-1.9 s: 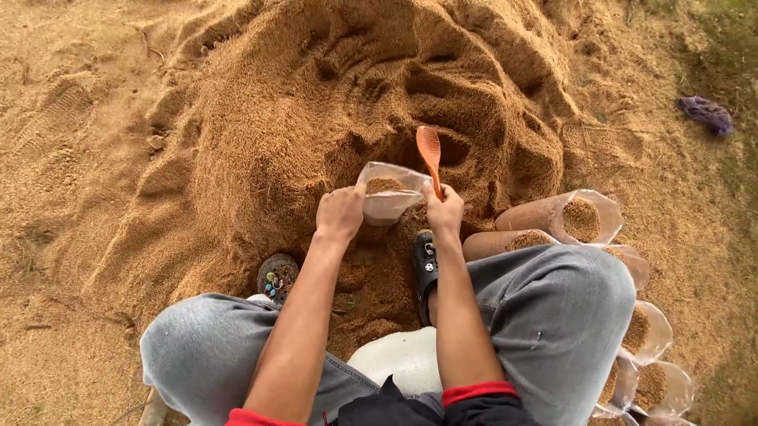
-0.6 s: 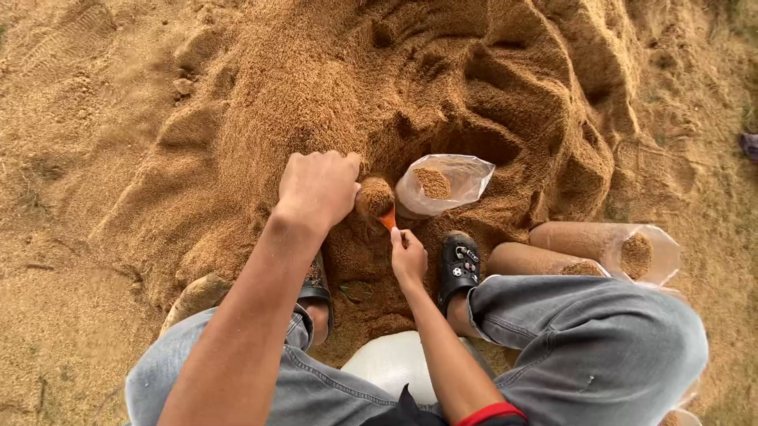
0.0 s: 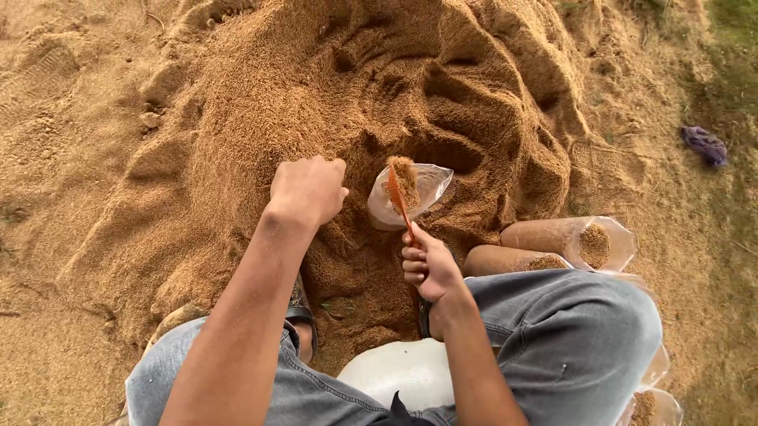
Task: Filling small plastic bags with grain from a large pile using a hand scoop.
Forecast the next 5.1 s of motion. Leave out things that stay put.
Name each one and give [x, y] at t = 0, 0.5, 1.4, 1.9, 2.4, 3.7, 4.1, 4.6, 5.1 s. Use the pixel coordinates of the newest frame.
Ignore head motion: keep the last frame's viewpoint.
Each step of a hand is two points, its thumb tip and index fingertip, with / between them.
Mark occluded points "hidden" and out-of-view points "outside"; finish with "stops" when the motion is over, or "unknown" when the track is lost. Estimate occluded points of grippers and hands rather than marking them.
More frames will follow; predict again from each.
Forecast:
orange plastic scoop: [399, 198] [373, 264] [367, 212] [376, 192] [365, 255] [358, 210] [365, 255] [356, 225] [372, 204]
left hand: [342, 196]/[334, 184] [323, 201]/[321, 200] [319, 205]/[308, 200] [320, 205]/[304, 191] [319, 208]/[311, 201] [322, 204]/[307, 196] [321, 207]/[316, 201] [316, 205]/[314, 204] [315, 200]/[304, 196]
right hand: [413, 223]/[406, 240] [383, 271]/[385, 280] [380, 227]/[378, 241] [393, 219]/[388, 240] [375, 270]/[372, 270] [375, 233]/[367, 247] [377, 269]/[372, 274] [366, 244]/[359, 247] [387, 224]/[373, 237]

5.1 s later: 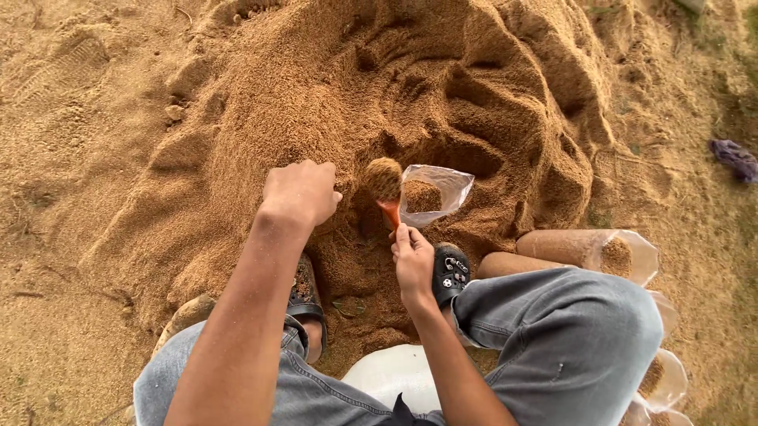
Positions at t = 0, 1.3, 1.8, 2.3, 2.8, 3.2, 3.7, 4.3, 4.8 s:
orange plastic scoop: [390, 204] [356, 225] [378, 211] [408, 196] [375, 259] [363, 227] [387, 200] [367, 228] [368, 228]
left hand: [333, 197]/[323, 192] [337, 207]/[330, 198] [337, 202]/[324, 194] [342, 206]/[328, 194] [334, 203]/[333, 200] [334, 197]/[334, 198] [340, 200]/[334, 199] [336, 204]/[336, 201] [334, 205]/[339, 206]
right hand: [404, 224]/[389, 237] [368, 243]/[360, 247] [392, 230]/[381, 243] [412, 225]/[403, 239] [388, 277]/[384, 279] [376, 245]/[368, 254] [401, 225]/[389, 239] [383, 249]/[374, 256] [373, 235]/[369, 235]

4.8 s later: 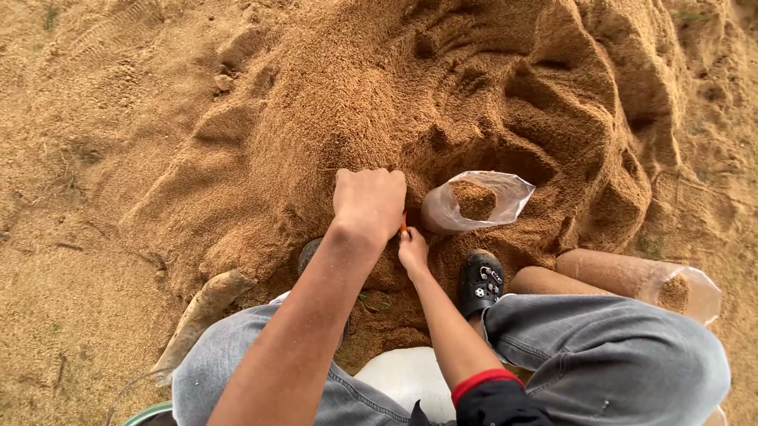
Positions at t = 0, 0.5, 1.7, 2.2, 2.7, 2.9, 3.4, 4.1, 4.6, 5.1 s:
orange plastic scoop: [404, 224] [414, 215] [410, 241] [408, 214] [442, 208] [464, 208] [405, 244] [402, 218] [457, 206] [407, 234]
left hand: [386, 204]/[389, 204] [390, 203]/[382, 199] [388, 211]/[374, 194] [387, 205]/[377, 195] [391, 215]/[381, 199] [395, 215]/[383, 197] [386, 202]/[378, 207] [378, 203]/[372, 208] [385, 207]/[370, 197] [390, 203]/[375, 201]
right hand: [408, 232]/[403, 231] [427, 237]/[415, 246] [416, 264]/[408, 265] [415, 234]/[406, 235] [453, 240]/[434, 242] [466, 244]/[455, 249] [414, 266]/[409, 269] [414, 235]/[403, 243] [464, 234]/[447, 241] [417, 254]/[410, 256]

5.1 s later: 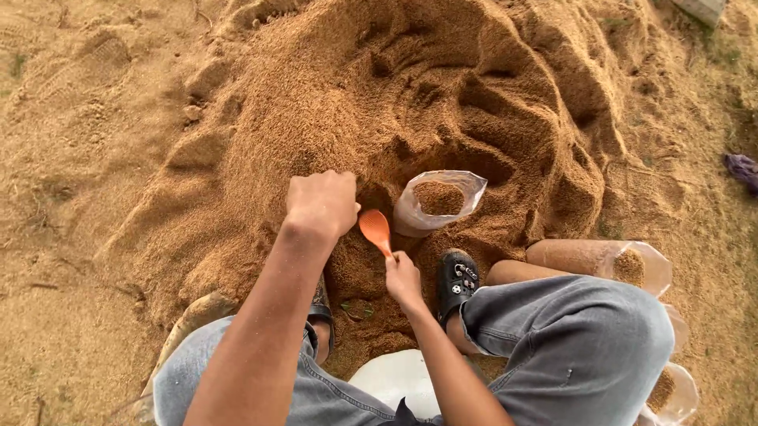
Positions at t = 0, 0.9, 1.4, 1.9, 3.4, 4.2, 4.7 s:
orange plastic scoop: [380, 238] [383, 213] [420, 209] [492, 191] [437, 209] [467, 239] [424, 218]
clear plastic bag of grain: [437, 201] [437, 201] [437, 201] [437, 205] [392, 246] stops
left hand: [353, 203]/[341, 204] [351, 203]/[353, 204] [359, 210]/[343, 205] [418, 216]/[418, 195] [352, 251]/[350, 236] [388, 253]/[371, 221] [376, 266]/[358, 251]
right hand: [391, 256]/[386, 259] [388, 234]/[381, 237] [424, 243]/[412, 242] [478, 204]/[482, 214] [437, 243]/[430, 250] [462, 258]/[465, 253] [432, 231]/[426, 235]

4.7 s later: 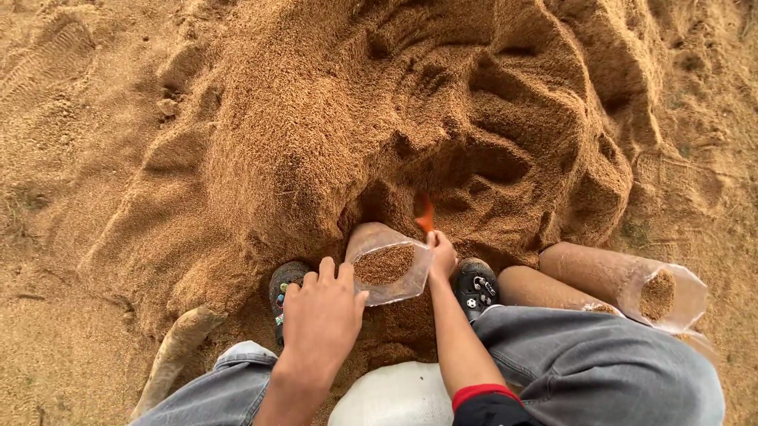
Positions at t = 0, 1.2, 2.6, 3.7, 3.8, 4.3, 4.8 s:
orange plastic scoop: [425, 218] [447, 187] [441, 209] [431, 202] [406, 209] [417, 206] [418, 252]
left hand: [364, 295]/[345, 275] [359, 294]/[351, 274] [359, 292]/[349, 268] [365, 286]/[350, 266] [366, 283]/[351, 263] [366, 280]/[353, 245] [362, 277]/[352, 242]
right hand: [434, 232]/[427, 237] [458, 224]/[456, 203] [453, 218]/[456, 234] [436, 228]/[435, 221] [417, 235]/[413, 227] [434, 217]/[435, 226] [442, 258]/[439, 248]

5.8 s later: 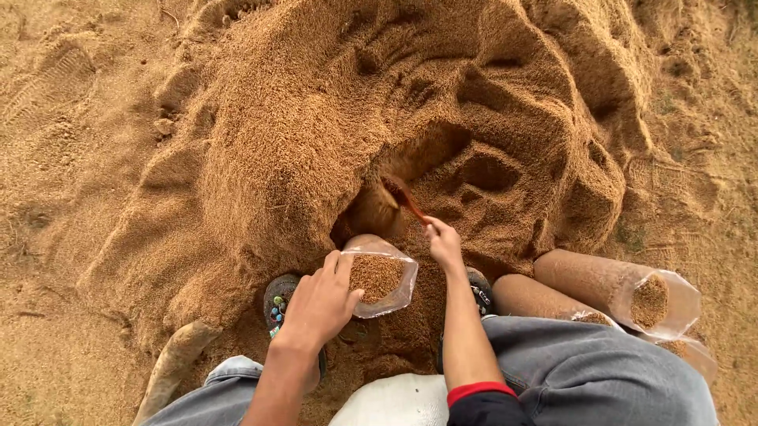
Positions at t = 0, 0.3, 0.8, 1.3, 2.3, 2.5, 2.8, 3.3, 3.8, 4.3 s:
orange plastic scoop: [405, 200] [422, 213] [419, 213] [406, 263] [419, 262] [430, 241] [429, 252] [475, 241] [411, 275] [444, 231]
left hand: [360, 290]/[349, 255] [359, 290]/[350, 258] [359, 282]/[354, 256] [342, 297]/[333, 272] [327, 295]/[317, 271] [327, 288]/[314, 267] [328, 283]/[314, 266] [328, 289]/[319, 265] stops
right hand: [430, 228]/[423, 220] [429, 238]/[427, 236] [434, 228]/[431, 240] [433, 278]/[438, 284] [425, 279]/[417, 285] [445, 266]/[436, 277] [446, 278]/[444, 284] [462, 276]/[460, 272] [418, 286]/[411, 283] [463, 253]/[455, 265]

